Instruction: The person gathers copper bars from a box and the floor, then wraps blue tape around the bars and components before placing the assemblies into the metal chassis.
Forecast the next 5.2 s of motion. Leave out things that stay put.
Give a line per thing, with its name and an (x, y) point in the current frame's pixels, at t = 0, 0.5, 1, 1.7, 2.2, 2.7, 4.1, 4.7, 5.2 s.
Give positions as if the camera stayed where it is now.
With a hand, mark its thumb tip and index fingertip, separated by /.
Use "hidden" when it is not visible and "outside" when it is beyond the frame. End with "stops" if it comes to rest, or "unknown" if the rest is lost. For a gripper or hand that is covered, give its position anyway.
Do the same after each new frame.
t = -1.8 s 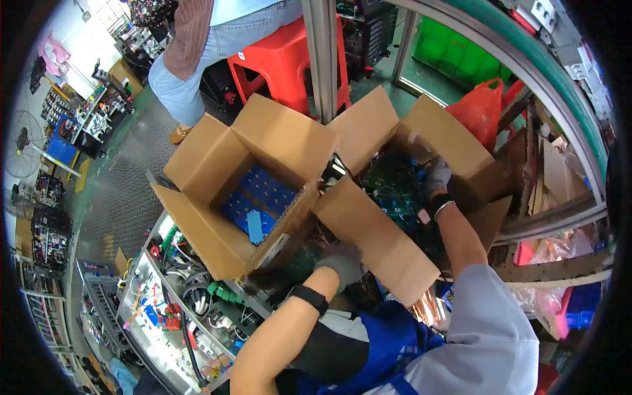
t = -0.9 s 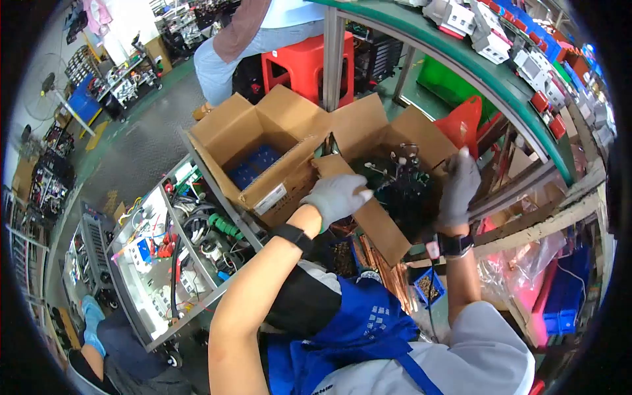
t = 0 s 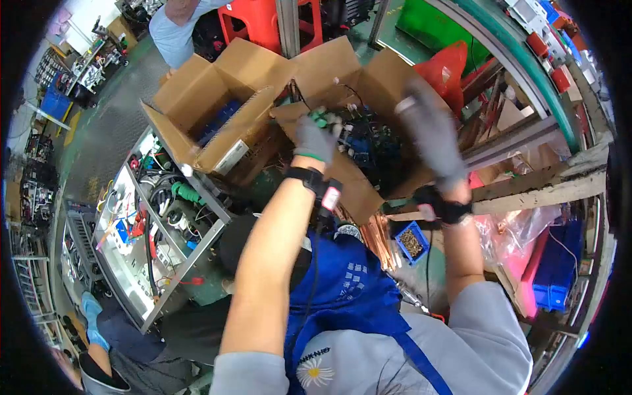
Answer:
bunch of green circuit boards with wires: (324, 120) (340, 60) (361, 46) (341, 93) (347, 112) (381, 162) hidden hidden hidden
left hand: (305, 108)/(319, 111) (326, 52)/(346, 69) (323, 1)/(361, 26) (308, 79)/(324, 78) (343, 105)/(346, 100) (394, 158)/(388, 161) unknown
right hand: (404, 106)/(408, 88) (392, 92)/(395, 82) (385, 81)/(390, 72) (360, 149)/(366, 142) (451, 59)/(439, 68) (504, 15)/(468, 5) (308, 193)/(306, 184) (371, 160)/(373, 155) (431, 69)/(434, 50)

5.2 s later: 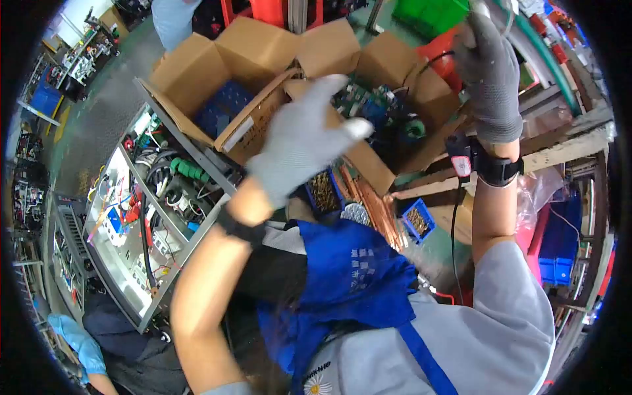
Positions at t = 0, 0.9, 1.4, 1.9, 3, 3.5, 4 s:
cardboard box holding blue components: (225, 94) (225, 94) (224, 86) (202, 74) (218, 90) (226, 79) (220, 89)
green circuit board with black cable: (472, 25) (194, 145) (227, 86) (172, 40) (184, 59) (206, 71) (218, 127)
left hand: (358, 119)/(339, 84) (202, 102)/(210, 105) (229, 88)/(213, 85) (177, 49)/(165, 48) (194, 68)/(184, 59) (211, 78)/(197, 79) (256, 125)/(248, 129)
right hand: (460, 28)/(462, 13) (306, 115)/(309, 104) (305, 119)/(298, 116) (283, 115)/(289, 109) (350, 184)/(357, 184) (352, 133)/(348, 137) (235, 30)/(248, 18)

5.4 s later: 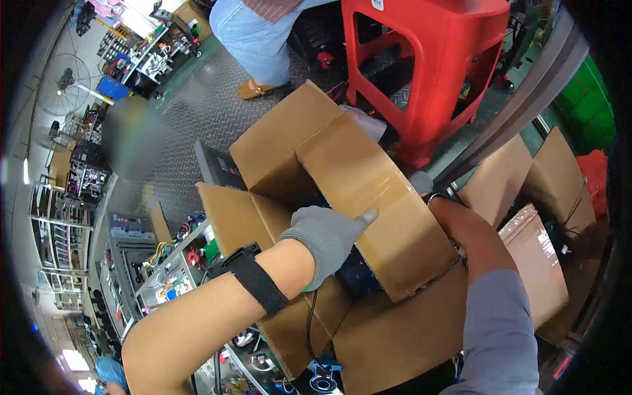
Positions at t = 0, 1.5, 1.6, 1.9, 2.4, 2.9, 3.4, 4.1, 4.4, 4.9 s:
cardboard box holding blue components: (336, 237) (312, 291) (312, 291) (312, 291) (312, 291) (312, 291) (354, 236) (351, 240) (318, 276) (335, 281)
green circuit board with black cable: (314, 301) outside (169, 387) (174, 385) (174, 385) (167, 385) outside (143, 372) (168, 248) (193, 296)
flat copper bar: hidden (141, 387) (145, 381) (151, 379) (148, 377) (136, 375) hidden hidden hidden hidden
left hand: (330, 251)/(367, 213) (154, 394)/(166, 392) (156, 385)/(166, 383) (159, 383)/(170, 382) (159, 381)/(168, 379) (145, 382)/(156, 378) (97, 386)/(106, 383) (128, 348)/(144, 345) (179, 245)/(183, 235) (192, 270)/(203, 256)

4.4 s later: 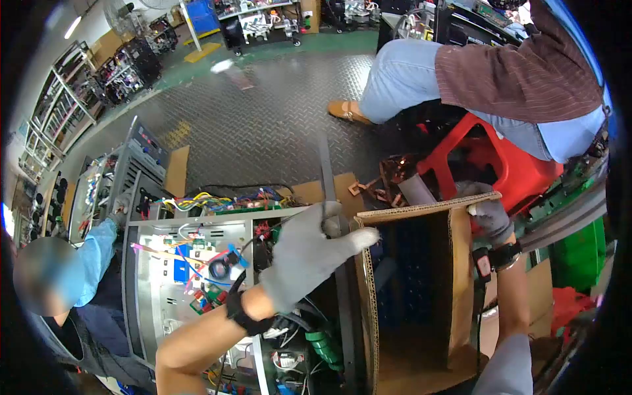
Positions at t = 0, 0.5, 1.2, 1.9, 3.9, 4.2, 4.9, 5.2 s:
cardboard box holding blue components: (420, 291) (411, 293) (383, 269) (374, 259) outside stops
green circuit board with black cable: (321, 222) (333, 280) (342, 198) (342, 195) hidden outside outside outside
left hand: (363, 230)/(342, 219) (361, 256)/(360, 247) (338, 217)/(341, 206) (337, 209)/(341, 204) unknown
right hand: (474, 211)/(461, 198) (474, 214)/(465, 197) (430, 212)/(431, 214) (422, 206)/(427, 203) outside/(181, 390) outside outside outside

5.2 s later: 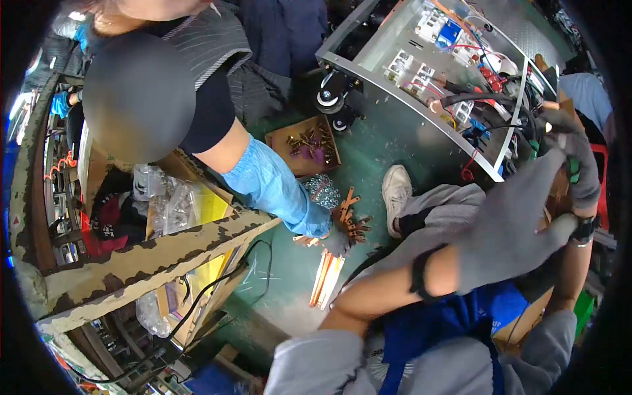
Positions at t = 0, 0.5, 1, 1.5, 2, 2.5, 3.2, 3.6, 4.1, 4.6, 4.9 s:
green circuit board with black cable: (555, 140) (578, 150) (580, 126) (586, 130) (579, 121) (522, 99) hidden hidden hidden hidden hidden
flat copper bar with bent end: hidden hidden hidden (562, 146) (556, 132) hidden hidden (516, 123) stops
bunch of copper bars: (350, 219) (350, 219) (350, 219) (350, 219) (350, 219) (350, 219) (350, 219) (350, 219) (350, 219) (373, 201) (377, 189)
left hand: (555, 215)/(547, 155) (333, 287)/(309, 274) (337, 274)/(326, 269) (343, 275)/(329, 271) (341, 272)/(332, 267) (336, 268)/(330, 262) (317, 263)/(314, 260) (359, 252)/(361, 247) (371, 234)/(373, 232) (370, 213)/(372, 210) (381, 208)/(378, 200)
right hand: (571, 137)/(556, 110) (571, 137)/(572, 120) (571, 112)/(568, 99) (581, 103)/(572, 79) (579, 92)/(569, 68) (521, 105)/(523, 96) (507, 122)/(494, 100) (369, 176)/(363, 159) (373, 189)/(368, 182) (386, 182)/(387, 177) (381, 192)/(381, 187)

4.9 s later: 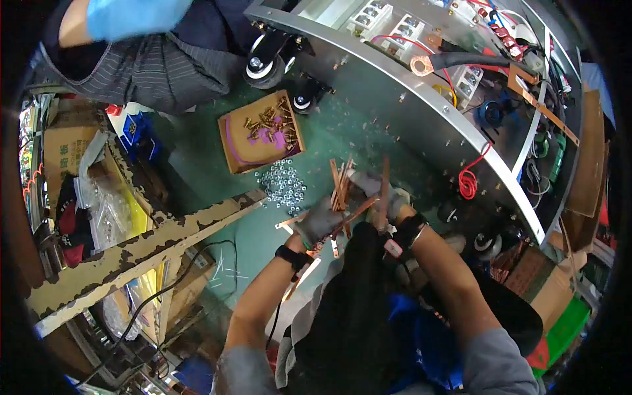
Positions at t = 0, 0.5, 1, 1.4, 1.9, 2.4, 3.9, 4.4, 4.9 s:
bunch of copper bars: (342, 188) (327, 171) stops
copper bar with end holes: (384, 188) (427, 183) (401, 172) (366, 186) (363, 191) (357, 195) (378, 194) (386, 186) (386, 171)
narrow copper bar: hidden hidden hidden (331, 235) (331, 235) (331, 239) (367, 199) (361, 172) (342, 182)
left hand: (351, 210)/(348, 199) (335, 196)/(318, 183) (353, 194)/(342, 196) (329, 181)/(320, 183) (329, 181)/(325, 188) (335, 231)/(329, 228) (372, 194)/(362, 197) (365, 186)/(361, 193) (337, 179)/(340, 183)
right hand: (355, 187)/(356, 180) (380, 188)/(375, 176) (415, 184)/(417, 177) (370, 188)/(360, 182) (361, 202)/(355, 199) (365, 192)/(356, 189) (369, 175)/(371, 178) (374, 155)/(372, 166) (376, 180)/(378, 171)

